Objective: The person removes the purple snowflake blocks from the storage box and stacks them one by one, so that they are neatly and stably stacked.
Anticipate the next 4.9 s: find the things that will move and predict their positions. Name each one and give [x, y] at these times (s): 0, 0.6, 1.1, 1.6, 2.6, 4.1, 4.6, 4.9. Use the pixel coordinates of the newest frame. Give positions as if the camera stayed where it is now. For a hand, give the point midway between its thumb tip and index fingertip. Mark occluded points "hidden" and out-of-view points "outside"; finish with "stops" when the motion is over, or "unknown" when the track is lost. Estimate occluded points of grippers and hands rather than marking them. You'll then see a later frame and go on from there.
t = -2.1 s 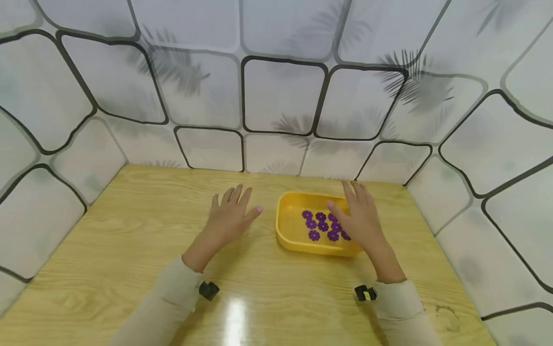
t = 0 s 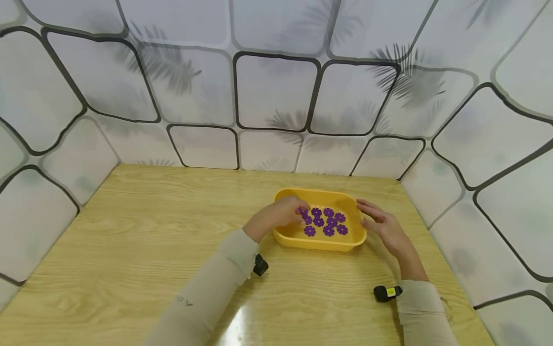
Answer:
purple snowflake block: [308, 220] [308, 220] [308, 220] [308, 220] [310, 221] [312, 213] [316, 211] [317, 209]
left hand: [307, 215] [308, 213] [309, 216] [310, 218] [312, 220] [315, 215] [318, 212] [320, 211]

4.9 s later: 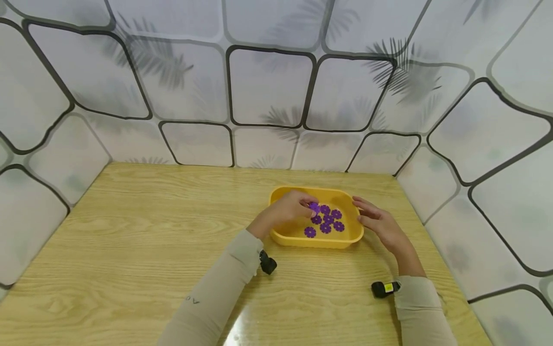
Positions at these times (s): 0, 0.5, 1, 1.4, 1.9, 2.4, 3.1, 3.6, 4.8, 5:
purple snowflake block: [314, 207] [316, 205] [312, 204] [280, 197] [240, 209] [223, 220] stops
left hand: [316, 208] [318, 206] [313, 203] [282, 197] [244, 210] [226, 220] [224, 219] [248, 205] [310, 220] [312, 230]

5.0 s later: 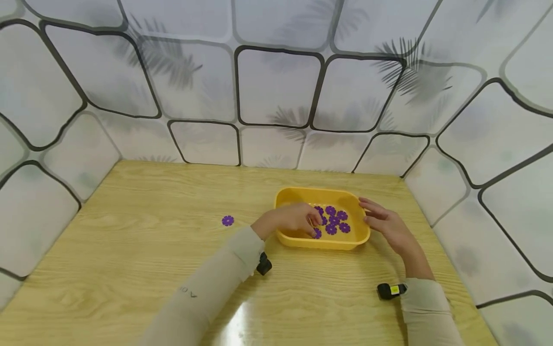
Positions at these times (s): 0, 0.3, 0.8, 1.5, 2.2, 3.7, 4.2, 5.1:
purple snowflake block: [316, 234] [316, 234] [317, 231] [318, 230] [322, 218] [304, 210] [300, 209] [277, 208]
left hand: [318, 230] [319, 234] [319, 232] [320, 231] [324, 223] [310, 212] [306, 211] [284, 208]

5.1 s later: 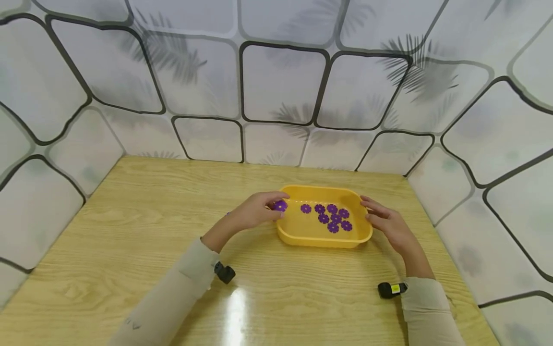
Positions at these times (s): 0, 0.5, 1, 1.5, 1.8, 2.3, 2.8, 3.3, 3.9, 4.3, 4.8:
purple snowflake block: [280, 206] [267, 208] [244, 209] [227, 211] [229, 213] stops
left hand: [287, 206] [273, 210] [248, 210] [231, 212] [234, 214] [235, 217] [236, 217] [240, 211] [285, 194] [301, 196] [310, 201]

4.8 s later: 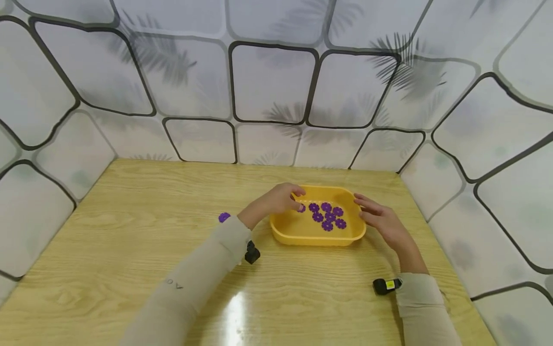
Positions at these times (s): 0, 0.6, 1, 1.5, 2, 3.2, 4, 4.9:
purple snowflake block: [301, 208] [301, 208] [305, 210] [308, 212] [310, 213] [310, 213] [313, 202] [313, 206]
left hand: [304, 200] [302, 204] [307, 210] [309, 214] [310, 214] [314, 215] [317, 204] [316, 208]

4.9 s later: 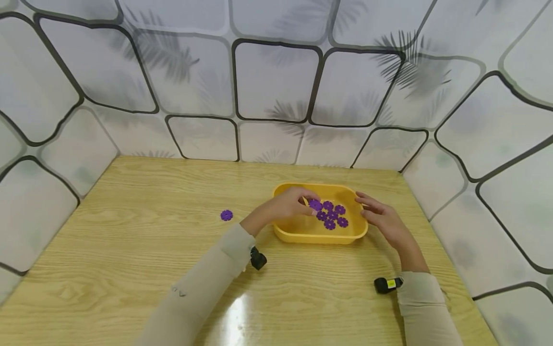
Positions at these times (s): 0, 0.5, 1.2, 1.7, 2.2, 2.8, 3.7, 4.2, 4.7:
purple snowflake block: [315, 205] [290, 205] [233, 206] [225, 212] stops
left hand: [318, 206] [294, 206] [238, 206] [229, 213] [230, 216] [230, 216] [287, 198] [318, 211] [324, 217]

